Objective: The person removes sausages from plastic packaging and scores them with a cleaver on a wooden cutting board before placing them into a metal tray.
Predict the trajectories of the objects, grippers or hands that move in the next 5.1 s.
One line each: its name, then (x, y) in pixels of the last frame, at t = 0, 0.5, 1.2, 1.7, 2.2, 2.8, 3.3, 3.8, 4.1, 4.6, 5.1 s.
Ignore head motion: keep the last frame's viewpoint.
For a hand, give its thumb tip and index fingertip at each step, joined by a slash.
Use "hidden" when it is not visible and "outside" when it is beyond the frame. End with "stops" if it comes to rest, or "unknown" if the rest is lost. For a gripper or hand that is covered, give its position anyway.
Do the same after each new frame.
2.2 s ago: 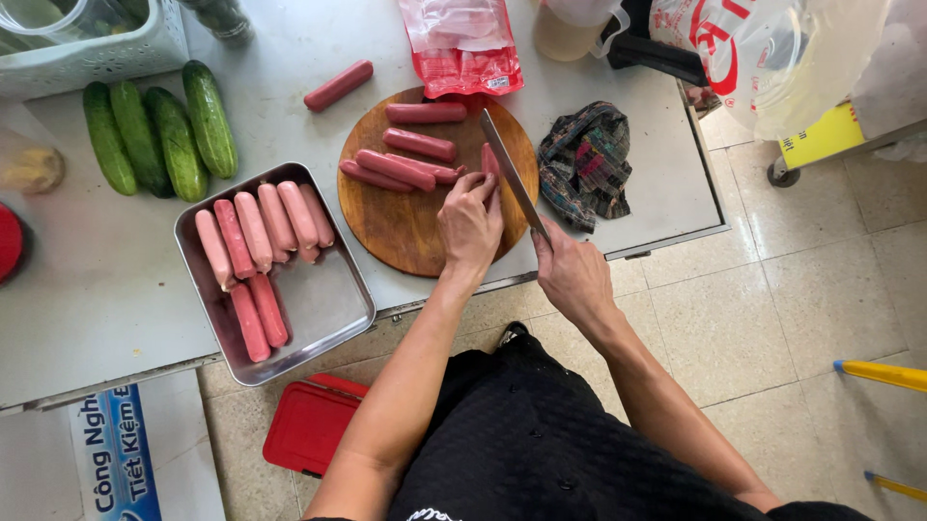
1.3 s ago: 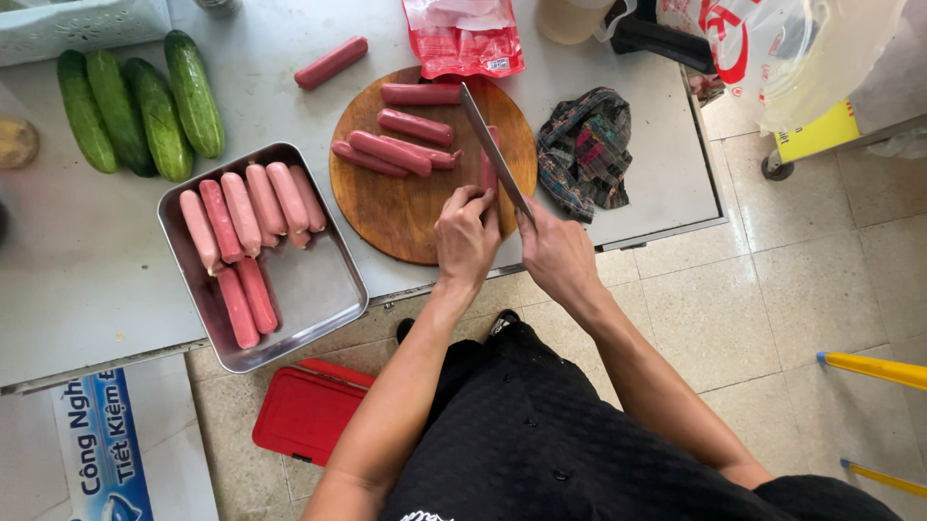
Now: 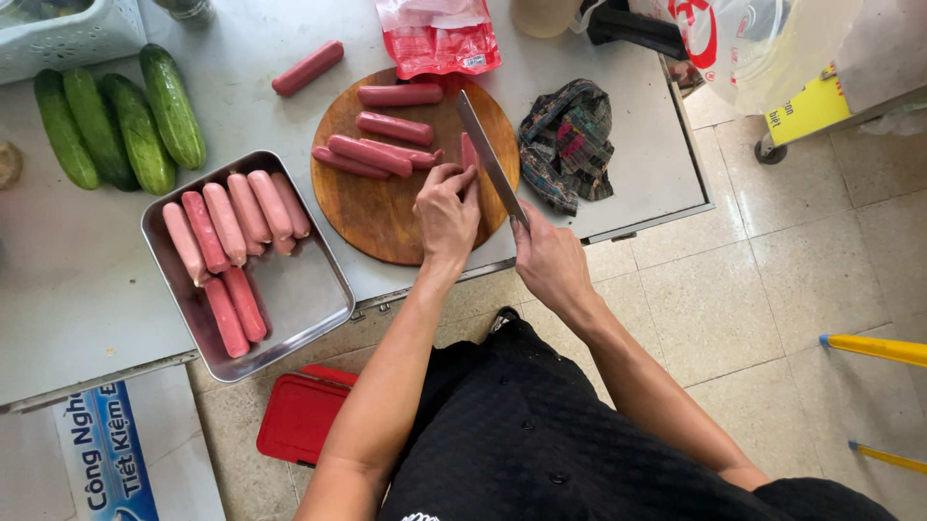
steel cleaver: (494, 162) (481, 151) (480, 148) (483, 149) (482, 158) (501, 158) (486, 138) (476, 138) (474, 149) (511, 153) (494, 152)
dark pink sausage: (469, 159) (473, 168) (477, 168) (348, 179) (290, 196) stops
dark pink sausage: (369, 155) (369, 155) (369, 155) (369, 155) (380, 169) (479, 161) (480, 162) (478, 154) (480, 152) (479, 153) (476, 162)
left hand: (474, 174)/(473, 169) (475, 196)/(474, 186) (482, 197)/(471, 192) (345, 197)/(332, 199) (356, 172)/(368, 149) (488, 174)/(475, 156) (479, 187)/(481, 176) (475, 191)/(473, 180) (477, 190)/(475, 181) (488, 171)/(469, 170) (484, 177)/(480, 171)
right hand: (515, 222)/(513, 197) (506, 213)/(503, 191) (503, 212)/(498, 192) (501, 212)/(502, 207) (502, 221)/(501, 211) (521, 221)/(518, 197) (507, 198)/(505, 175) (501, 204)/(497, 179) (498, 215)/(494, 192) (528, 217)/(529, 194) (517, 215)/(514, 190)

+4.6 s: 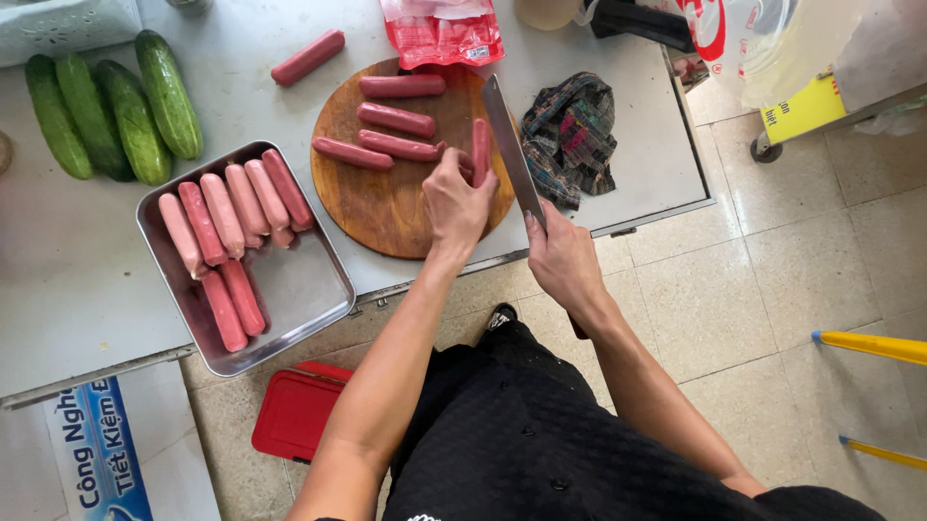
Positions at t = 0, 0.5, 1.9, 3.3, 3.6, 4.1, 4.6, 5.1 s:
steel cleaver: (513, 152) (496, 151) (494, 145) (503, 150) (495, 159) (482, 153) (470, 160) (507, 148)
dark pink sausage: (479, 151) (477, 160) (410, 172) (260, 296) stops
dark pink sausage: (352, 153) (352, 153) (352, 153) (475, 158) (475, 156) (475, 168) (473, 154) (469, 153)
left hand: (489, 170)/(470, 168) (485, 175)/(481, 170) (411, 192)/(393, 189) (485, 175)/(471, 154) (479, 178)/(479, 166) (477, 190)/(477, 184) (473, 194)/(471, 188) (483, 174)/(466, 162)
right hand: (529, 216)/(530, 193) (518, 214)/(515, 189) (510, 212)/(509, 208) (525, 217)/(522, 195) (517, 221)/(515, 195) (508, 217)/(502, 195) (498, 224)/(494, 199) (527, 213)/(525, 192)

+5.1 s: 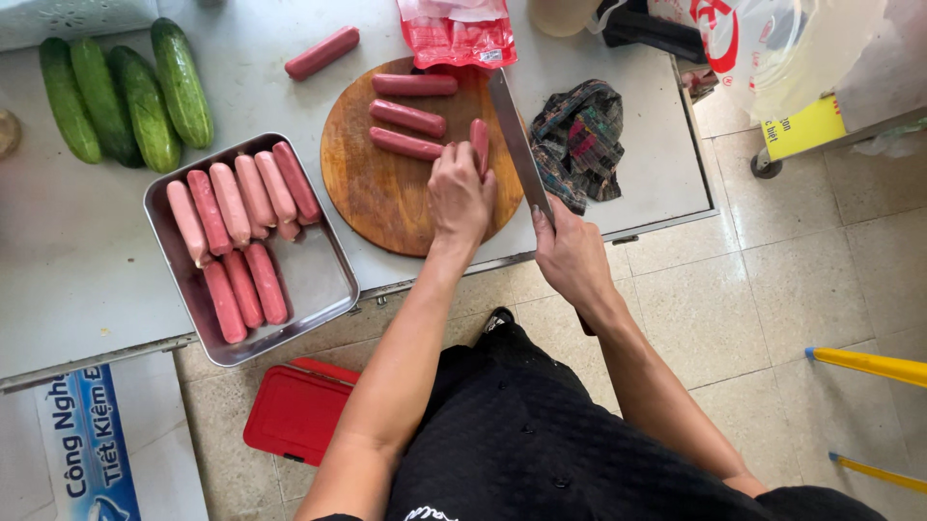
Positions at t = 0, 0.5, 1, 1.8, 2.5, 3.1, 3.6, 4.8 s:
steel cleaver: (519, 145) (509, 152) (488, 127) (482, 137) (488, 144) (490, 153) (519, 156) (489, 147)
dark pink sausage: (478, 149) (490, 155) (485, 161) (487, 147) (313, 237) (265, 278) stops
dark pink sausage: (407, 145) (407, 145) (407, 145) (407, 145) (407, 145) (407, 145) (491, 169) (485, 169)
left hand: (493, 170)/(476, 157) (497, 172)/(492, 159) (491, 185)/(490, 176) (489, 189)/(487, 181) (332, 241)/(305, 240) (350, 196)/(356, 179) (491, 178)/(478, 164) (483, 199)/(483, 189)
right hand: (537, 209)/(535, 188) (529, 212)/(525, 189) (511, 187)/(506, 167) (504, 200)/(496, 178) (506, 210)/(505, 201) (506, 218)/(506, 210) (534, 225)/(532, 202) (509, 214)/(503, 187)

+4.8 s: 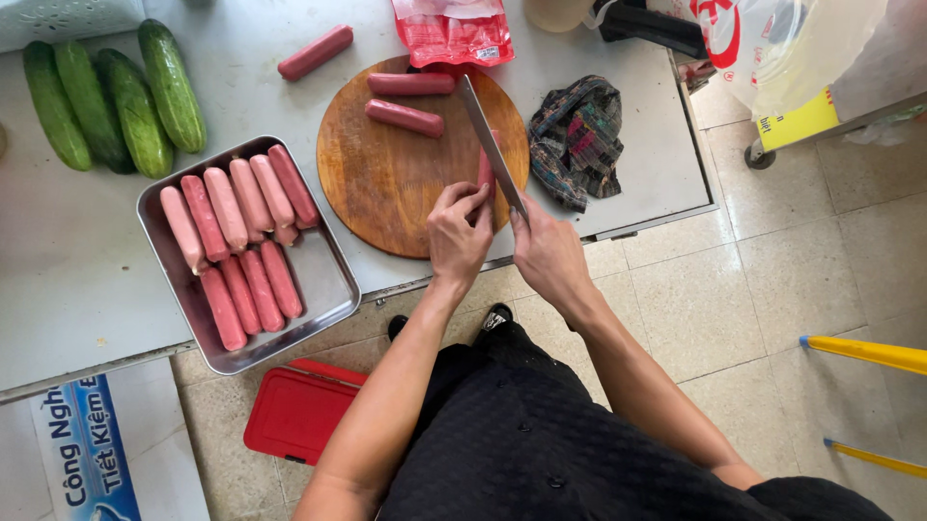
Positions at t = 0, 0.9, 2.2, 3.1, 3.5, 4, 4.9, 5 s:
steel cleaver: (494, 145) (516, 154) (475, 171) (475, 157) (454, 158) (527, 158) (476, 163) (466, 147)
dark pink sausage: (487, 166) (485, 164) (471, 164) (300, 251) (266, 254) (290, 283) stops
dark pink sausage: (404, 117) (404, 117) (404, 117) (404, 117) (404, 117) (422, 123) (460, 169) (458, 168)
left hand: (487, 197)/(487, 186) (497, 182)/(477, 178) (477, 202)/(472, 197) (318, 249)/(293, 249) (302, 259)/(283, 267) (408, 124)/(411, 118) (468, 196)/(464, 185) (466, 198)/(463, 192)
right hand: (514, 212)/(508, 185) (533, 220)/(531, 199) (504, 234)/(495, 208) (495, 219)/(500, 227) (479, 224)/(482, 222) (544, 224)/(544, 228) (503, 226)/(496, 200) (494, 210)/(485, 186)

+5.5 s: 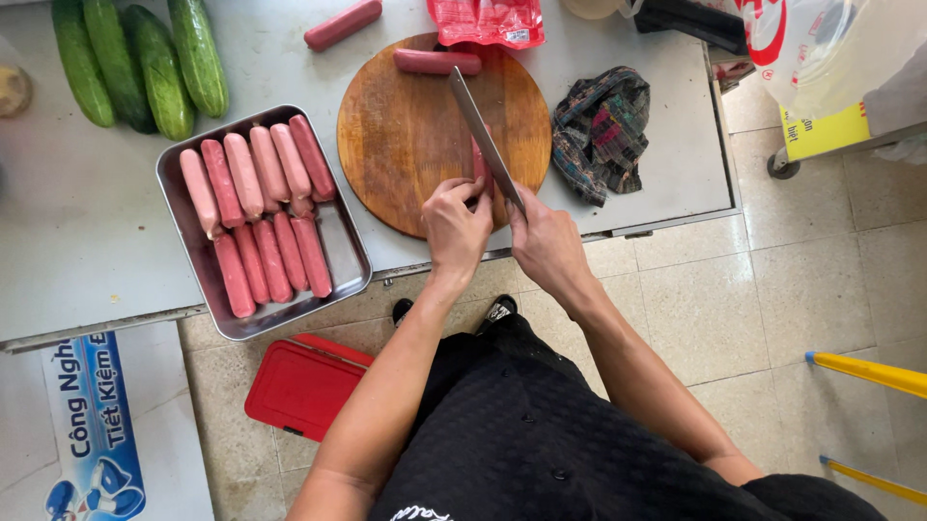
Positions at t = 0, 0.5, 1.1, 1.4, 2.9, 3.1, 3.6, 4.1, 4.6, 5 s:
steel cleaver: (487, 142) (493, 148) (509, 152) (486, 156) (498, 142) (507, 133) (451, 138) (454, 139) (444, 141) (442, 139)
dark pink sausage: (479, 164) (483, 157) (472, 159) (459, 158) (452, 155) (389, 168) (300, 245) (312, 268) stops
left hand: (486, 187)/(480, 183) (486, 186)/(478, 180) (478, 178)/(462, 173) (462, 175)/(462, 165) (471, 156)/(449, 150) (415, 163)/(395, 160) (329, 224)/(292, 225) (260, 230)/(257, 224) (239, 252)/(235, 249) (327, 226)/(291, 228)
right hand: (510, 203)/(502, 179) (516, 217)/(508, 192) (528, 218)/(524, 190) (507, 218)/(503, 195) (515, 210)/(513, 197) (521, 204)/(524, 217) (477, 210)/(480, 215) stops

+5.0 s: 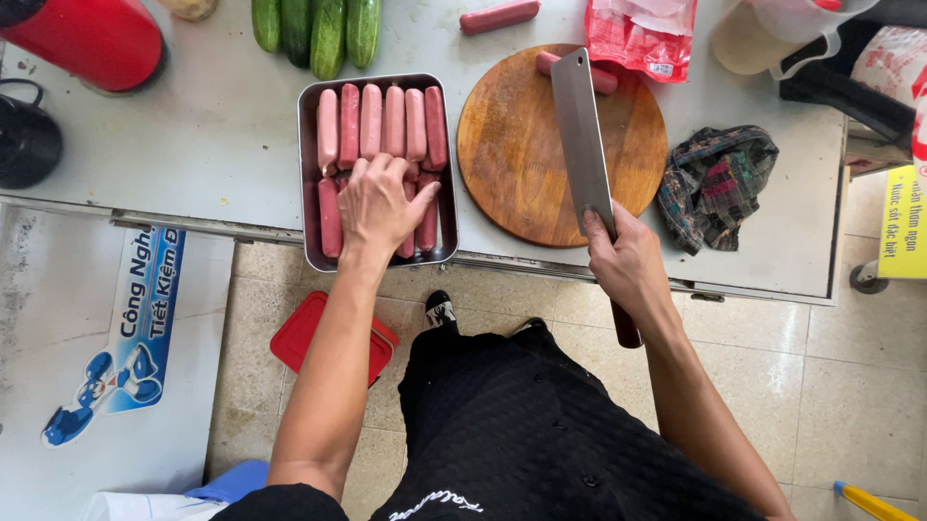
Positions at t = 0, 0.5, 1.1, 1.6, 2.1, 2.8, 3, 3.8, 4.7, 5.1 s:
steel cleaver: (581, 139) (581, 145) (679, 167) (638, 180) (606, 182) (589, 167) (588, 156) (624, 172) (584, 161) (579, 168)
dark pink sausage: (575, 72) (575, 72) (589, 83) (585, 167) (579, 169) (576, 168) (578, 166) (568, 162) (562, 172) (560, 175)
left hand: (437, 190)/(405, 181) (435, 214)/(429, 192) (573, 82)/(594, 68) (591, 183)/(570, 178) (590, 185)/(588, 177) (580, 203)/(578, 197) (578, 206)/(577, 199) (578, 187)/(563, 171) (572, 197)/(571, 188) (567, 204)/(563, 197)
right hand: (587, 213)/(585, 222) (587, 217)/(584, 229) (666, 238)/(658, 256) (637, 249)/(635, 237) (612, 249)/(612, 224) (598, 234)/(597, 209) (600, 225)/(597, 200) (626, 239)/(624, 222) (597, 229)/(593, 206) (592, 232)/(588, 209)

